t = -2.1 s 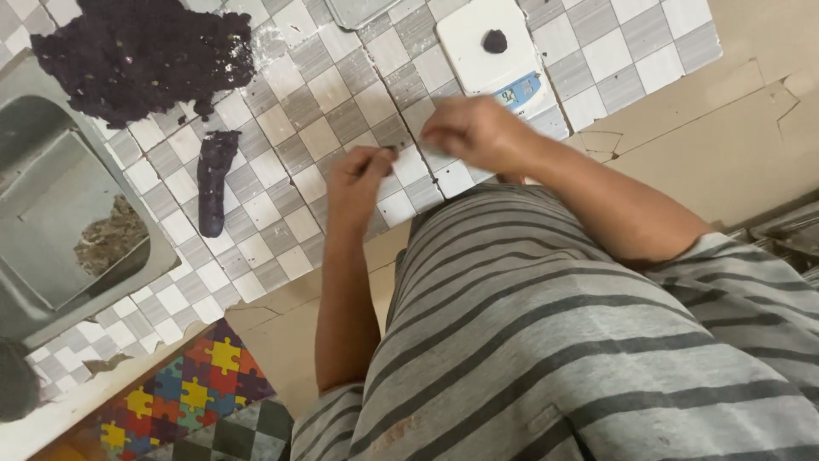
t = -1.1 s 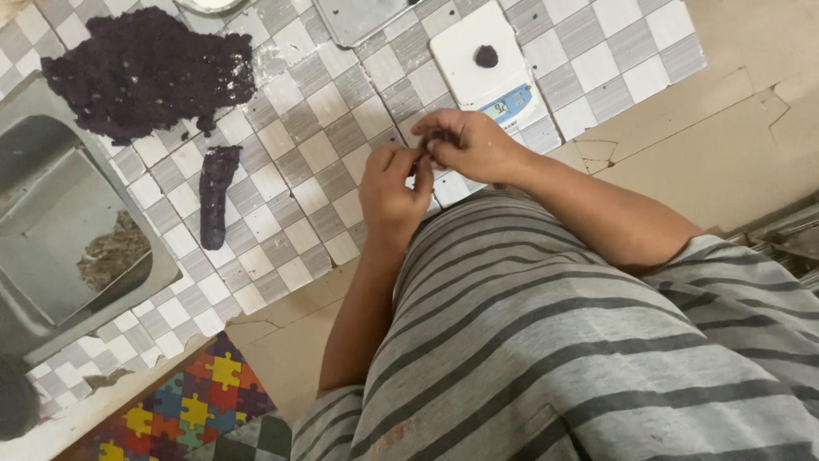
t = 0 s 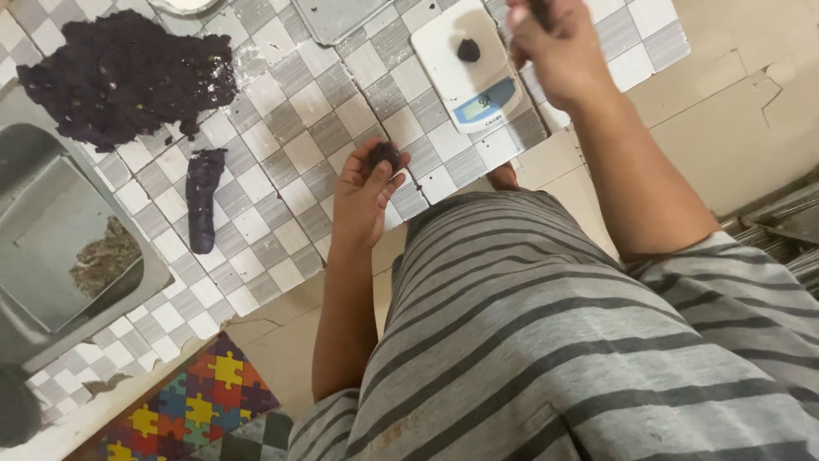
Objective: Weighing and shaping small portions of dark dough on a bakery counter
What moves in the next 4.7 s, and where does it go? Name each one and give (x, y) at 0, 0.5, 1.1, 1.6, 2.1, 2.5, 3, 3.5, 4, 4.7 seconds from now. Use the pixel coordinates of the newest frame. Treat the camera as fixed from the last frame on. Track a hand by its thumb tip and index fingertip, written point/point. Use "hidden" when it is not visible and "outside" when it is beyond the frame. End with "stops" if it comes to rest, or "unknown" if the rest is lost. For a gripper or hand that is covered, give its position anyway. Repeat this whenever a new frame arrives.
dark dough ball: (540, 13) hidden hidden (534, 117) (515, 128) (516, 116) (539, 78) (597, 50) (590, 25) (591, 42)
dark dough lump: (383, 158) (372, 144) (375, 120) (361, 152) (357, 156) (353, 153) (374, 129) (414, 104) (410, 107) (410, 111)
left hand: (389, 165)/(381, 145) (378, 155)/(368, 131) (380, 136)/(373, 107) (367, 163)/(364, 139) (363, 172)/(358, 143) (359, 173)/(351, 138) (379, 138)/(369, 113) (423, 111)/(411, 87) (419, 112)/(406, 90) (418, 118)/(407, 98)
right hand: (516, 19)/(509, 7) (453, 57)/outside (532, 70)/(525, 63) (513, 120)/(516, 97) (495, 129)/(497, 101) (495, 112)/(499, 87) (518, 87)/(517, 57) (575, 52)/(569, 31) (566, 33)/(563, 9) (569, 35)/(563, 20)

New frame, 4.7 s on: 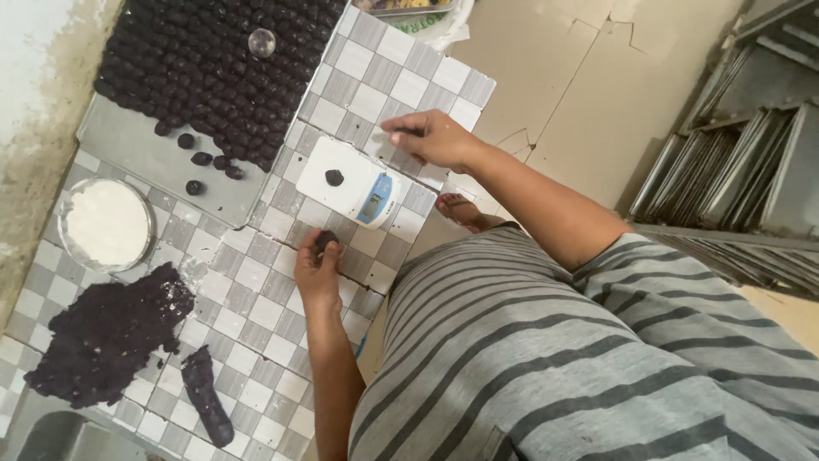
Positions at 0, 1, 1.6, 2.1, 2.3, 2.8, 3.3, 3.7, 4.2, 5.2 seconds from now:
dark dough ball: (412, 132) (378, 159) (352, 154) (331, 149) (328, 176) (351, 141) (377, 141) (298, 200) (316, 159) hidden
dark dough lump: (325, 241) (312, 259) (309, 262) (313, 288) (315, 301) (300, 308) (307, 299) (306, 313) stops
left hand: (333, 243)/(318, 232) (319, 261)/(305, 249) (316, 264)/(304, 255) (319, 287)/(307, 281) (322, 299)/(309, 291) (311, 309)/(295, 299) (318, 302)/(301, 289) (317, 313)/(300, 302) (319, 317)/(302, 308) (311, 317)/(310, 306)
right hand: (392, 138)/(384, 129) (371, 173)/(361, 152) (353, 133)/(342, 127) (328, 164)/(310, 156) (329, 193)/(304, 166) (343, 131)/(339, 144) (372, 158)/(366, 153) (289, 221)/(257, 202) (312, 156)/(308, 159) (304, 316)/(250, 306)

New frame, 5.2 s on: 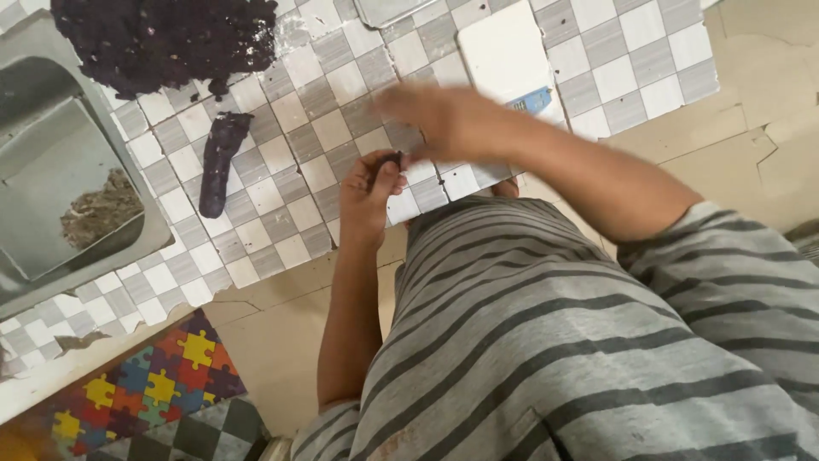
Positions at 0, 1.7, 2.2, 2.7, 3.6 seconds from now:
dark dough lump: (390, 163) (376, 154) (398, 142) (394, 146) (385, 153)
dark dough portion: hidden (520, 56) (521, 55) (517, 63) (511, 77)
left hand: (393, 164)/(394, 154) (386, 165)/(376, 143) (403, 150)/(397, 133) (452, 139)/(450, 135) (390, 162)/(382, 144)

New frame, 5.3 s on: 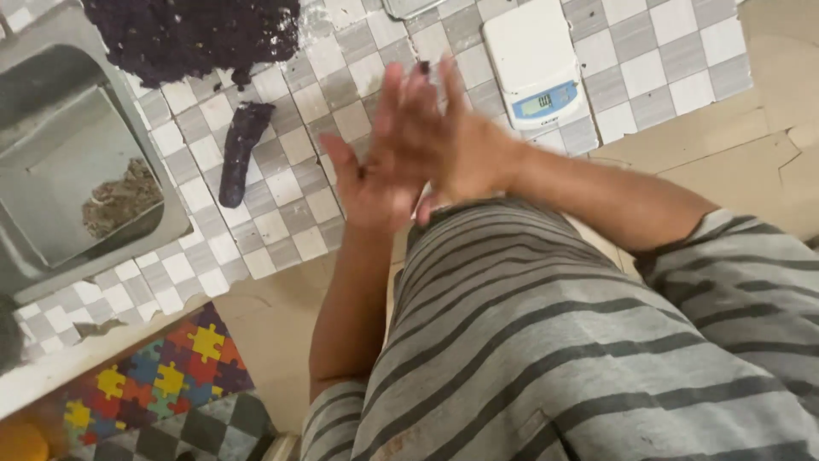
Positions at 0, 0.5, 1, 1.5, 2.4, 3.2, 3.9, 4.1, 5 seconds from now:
left hand: (334, 147)/(391, 72) (383, 108)/(439, 82) outside outside outside outside outside outside outside
right hand: (385, 185)/(375, 111) (381, 200)/(348, 150) outside outside outside outside outside outside outside

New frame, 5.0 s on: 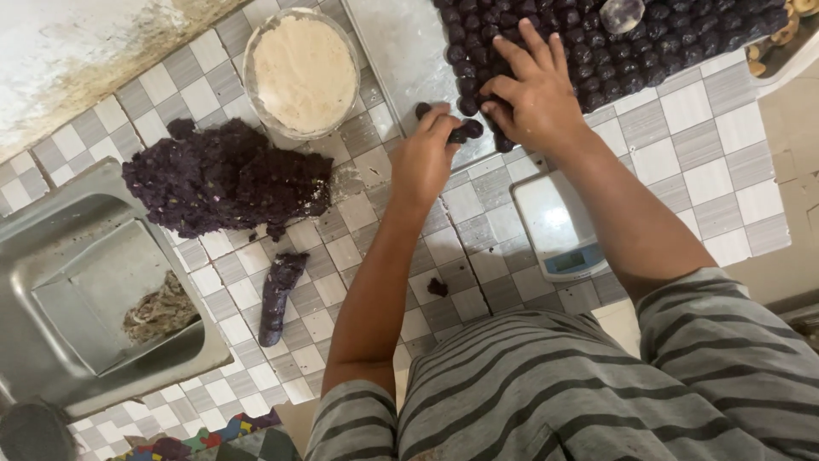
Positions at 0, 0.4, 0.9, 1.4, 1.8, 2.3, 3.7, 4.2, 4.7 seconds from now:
dark dough ball: (424, 111) (424, 111) (424, 111) (424, 111) (471, 152) (472, 161) (391, 305) (389, 336) (423, 338)
left hand: (457, 146)/(457, 126) (470, 147)/(471, 123) (469, 152)/(462, 133) (425, 125)/(413, 93) (479, 163)/(461, 148) (479, 167)/(479, 139) (395, 320)/(393, 301) (395, 357)/(391, 337) (418, 353)/(426, 339)
right hand: (482, 104)/(487, 90) (486, 107)/(477, 90) (476, 115)/(488, 100) (486, 137)/(482, 91) (485, 146)/(481, 80) (490, 161)/(487, 92) (499, 263)/(488, 262) unknown

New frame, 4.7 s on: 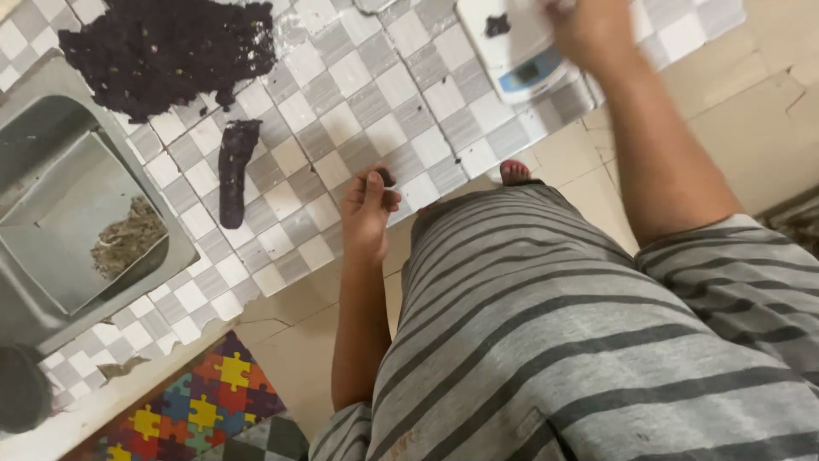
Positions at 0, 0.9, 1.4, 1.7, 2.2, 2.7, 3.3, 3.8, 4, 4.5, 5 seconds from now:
dark dough log: (234, 173) (234, 173) (234, 173) (234, 173) (234, 173) (234, 173) (234, 173) (234, 173) (240, 176) (285, 178) (319, 189)
dark dough lump: (496, 24) (554, 0) outside outside outside (417, 155) (417, 155) (417, 155) (418, 155) (420, 156) hidden
dark dough ball: (383, 178) (491, 46) (492, 50) (492, 50) (492, 50) (492, 50) (422, 106) (346, 166) (369, 154) hidden hidden
left hand: (374, 175)/(384, 170) (504, 43)/(479, 11) (467, 120)/(453, 103) (437, 163)/(421, 151) (385, 186)/(373, 170) (344, 204)/(330, 188) (293, 147)/(340, 121) (224, 185)/(294, 106) (265, 158)/(224, 131) (286, 160)/(273, 148) (347, 181)/(330, 154)

